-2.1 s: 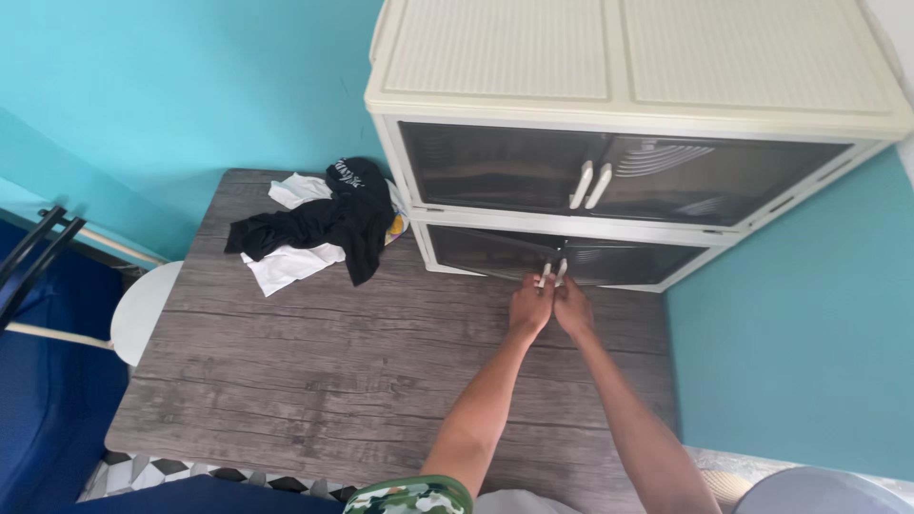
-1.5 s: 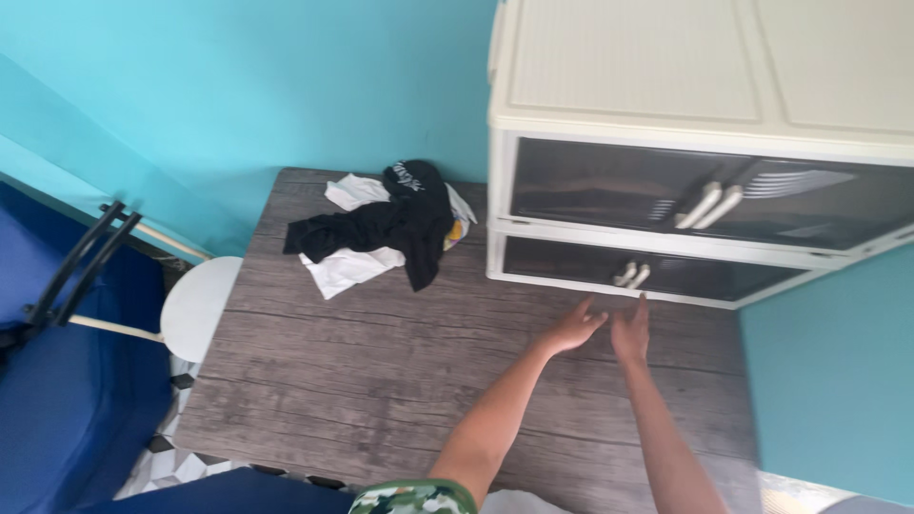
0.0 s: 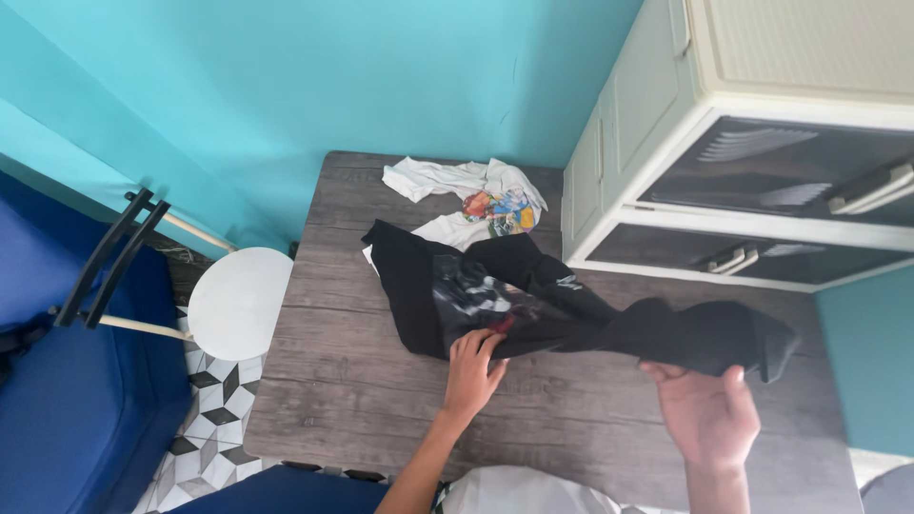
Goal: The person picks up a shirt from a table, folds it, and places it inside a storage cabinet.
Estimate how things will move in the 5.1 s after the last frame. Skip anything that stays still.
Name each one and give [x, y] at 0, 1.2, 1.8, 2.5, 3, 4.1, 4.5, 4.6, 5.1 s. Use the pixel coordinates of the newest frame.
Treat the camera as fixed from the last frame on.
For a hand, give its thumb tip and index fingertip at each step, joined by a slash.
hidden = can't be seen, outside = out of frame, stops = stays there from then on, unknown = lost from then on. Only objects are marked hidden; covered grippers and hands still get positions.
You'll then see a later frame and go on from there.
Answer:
black printed T-shirt: [550, 307] [776, 354] [661, 368] [776, 417] [682, 361] [668, 383] [662, 400] [655, 396] [600, 392]
left hand: [508, 362]/[500, 331] [540, 328]/[546, 323] [585, 419]/[582, 402] [627, 381]/[601, 367] [614, 309]/[592, 284] [549, 416]/[522, 411] [570, 425]/[545, 399] [594, 413]/[566, 382] [537, 401]/[503, 365]
right hand: [742, 367]/[697, 335] outside [749, 436]/[784, 414] outside [832, 361]/[845, 343] [864, 487]/[858, 465] [817, 433]/[823, 420] [792, 386]/[809, 374] [741, 404]/[719, 410]

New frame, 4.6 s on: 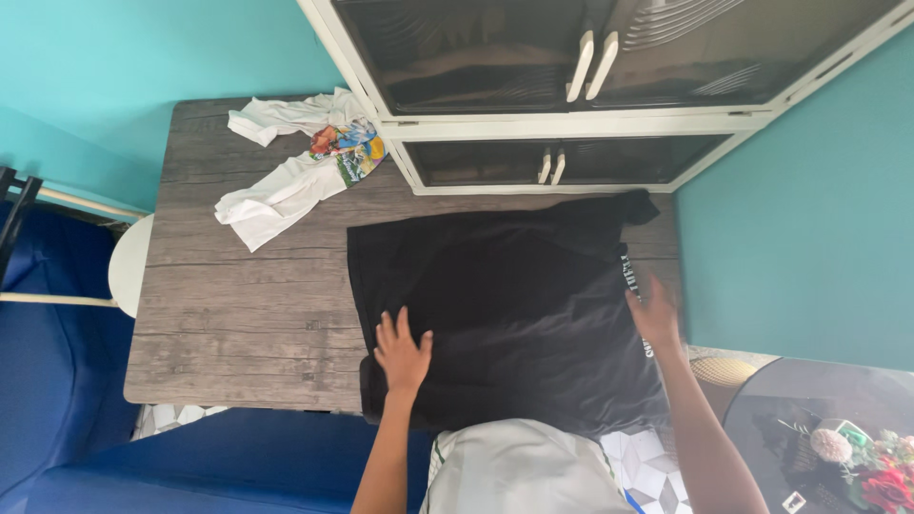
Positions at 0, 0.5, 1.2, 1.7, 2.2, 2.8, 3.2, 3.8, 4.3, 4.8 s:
black printed T-shirt: [503, 314] [454, 314] [430, 320] [433, 298] [426, 309] [419, 312] [424, 305] [460, 307] [448, 298] [452, 298]
left hand: [426, 336]/[398, 310] [389, 330]/[357, 301] [346, 281]/[333, 263] [333, 223]/[314, 211] [342, 287]/[316, 264] [350, 261]/[332, 237] [361, 252]/[340, 217] [375, 270]/[352, 239] [377, 237]/[366, 209] [386, 241]/[374, 211]
right hand: [627, 290]/[652, 276] [571, 313]/[563, 321] [588, 264]/[612, 264] [562, 200]/[591, 181] [554, 297]/[584, 292] [556, 259]/[587, 251] [553, 205]/[590, 178] [554, 258]/[586, 243] [492, 227]/[502, 205] [455, 242]/[460, 219]

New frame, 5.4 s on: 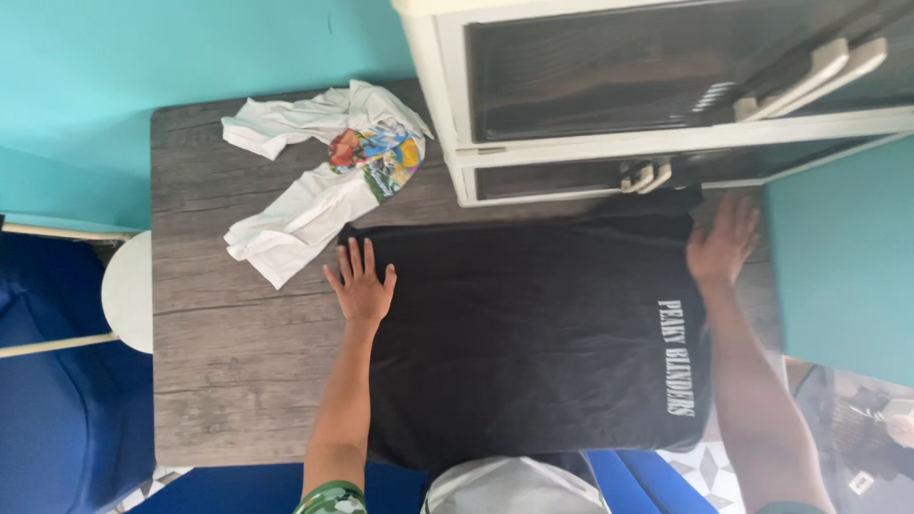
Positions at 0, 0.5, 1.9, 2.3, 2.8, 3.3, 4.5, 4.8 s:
black printed T-shirt: [531, 340] [540, 335] [559, 335] [557, 334] [541, 336] [533, 336] [535, 363] [540, 371]
left hand: [390, 268]/[362, 243] [660, 284]/[656, 262] [439, 256]/[428, 232] [388, 250]/[382, 228] [372, 241]/[367, 231] [355, 244]/[352, 238] [368, 287]/[361, 281] [369, 303]/[364, 294]
right hand: [691, 229]/[717, 203] [722, 254]/[743, 251] [678, 219]/[686, 193] [678, 213]/[687, 187] [668, 221]/[676, 201] [683, 232]/[688, 211] [708, 271]/[720, 276] [702, 288]/[710, 275]

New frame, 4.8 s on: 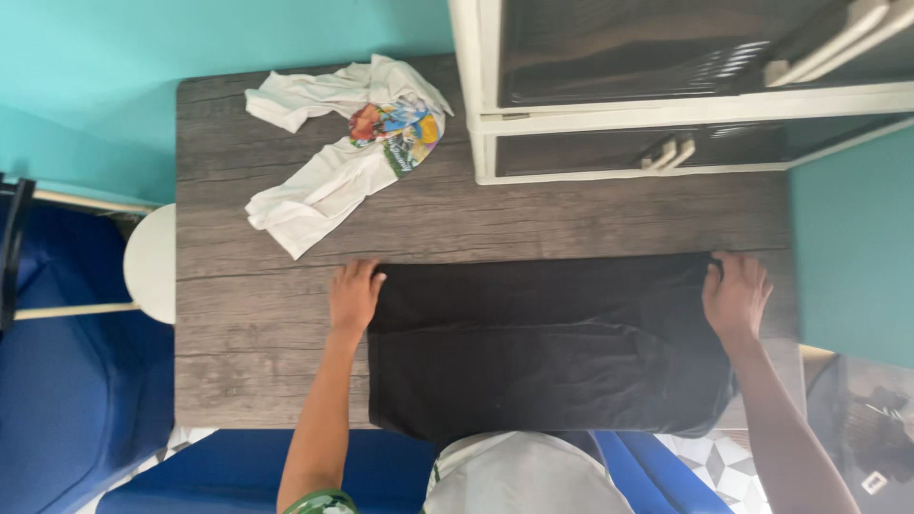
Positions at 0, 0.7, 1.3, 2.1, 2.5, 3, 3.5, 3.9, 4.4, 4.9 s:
black printed T-shirt: [546, 347] [570, 329] [580, 305] [576, 304] [572, 304] [578, 312] [574, 307] [574, 307] [584, 300] [587, 299]
left hand: [377, 273]/[372, 263] [426, 264]/[398, 239] [542, 245]/[533, 214] [401, 251]/[384, 251] [398, 251]/[379, 231] [445, 250]/[422, 217] [599, 238]/[594, 203] [604, 238]/[597, 203] [606, 238]/[598, 201] [667, 254]/[669, 218]
right hand: [714, 268]/[724, 255] [684, 248]/[715, 224] [558, 238]/[561, 208] [527, 242]/[534, 210] [521, 243]/[531, 210] [630, 238]/[648, 208] [725, 225]/[753, 204] [728, 213]/[758, 183] [701, 282]/[713, 275] [670, 296]/[684, 266]

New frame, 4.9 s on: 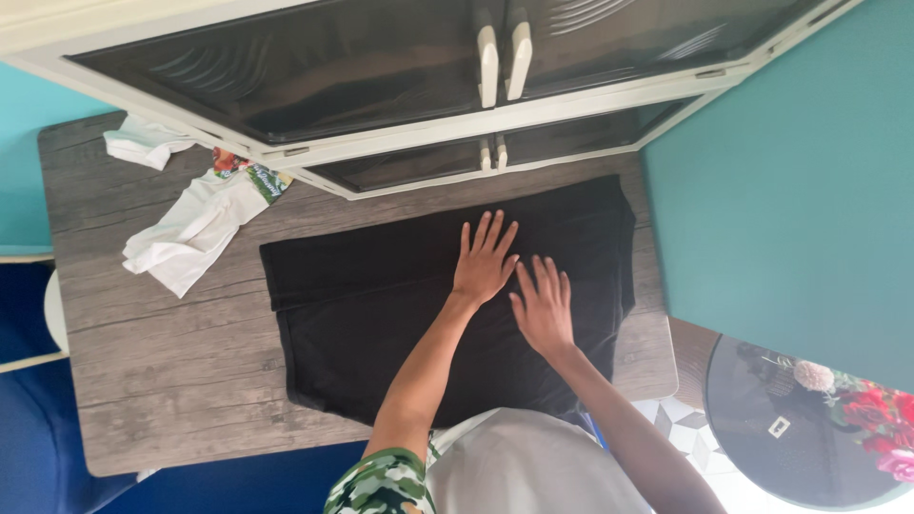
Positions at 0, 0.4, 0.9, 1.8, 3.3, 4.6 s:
left hand: [513, 257]/[510, 223] [517, 258]/[515, 224] [602, 342]/[604, 293] [496, 223]/[494, 222] [476, 322]/[465, 284] [317, 421]/[316, 416]
right hand: [513, 298]/[522, 269] [551, 338]/[557, 311] [602, 320]/[608, 316] [608, 213]/[598, 200] [522, 241]/[529, 208] [588, 433]/[600, 415]

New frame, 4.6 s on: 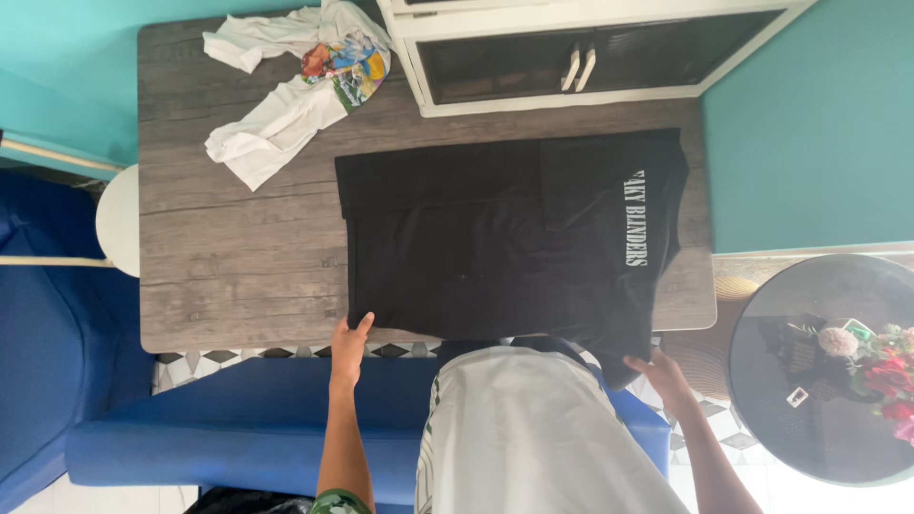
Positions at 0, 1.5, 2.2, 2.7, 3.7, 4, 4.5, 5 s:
black printed T-shirt: [507, 243] [506, 215] [506, 222] [496, 226] [497, 216] [497, 211] [511, 216] [521, 219]
left hand: [371, 316]/[366, 317] [338, 259]/[322, 253] [342, 305]/[333, 299] [342, 289]/[329, 284] [355, 264]/[345, 249] [361, 257]/[347, 237] [586, 179]/[587, 174] [669, 150]/[665, 142]
right hand: [628, 353]/[636, 346] [667, 202]/[673, 197] [664, 282]/[677, 277] [608, 224]/[625, 220] [625, 223]/[631, 218] [629, 258]/[646, 244] [650, 260]/[674, 246] [701, 279]/[706, 273]

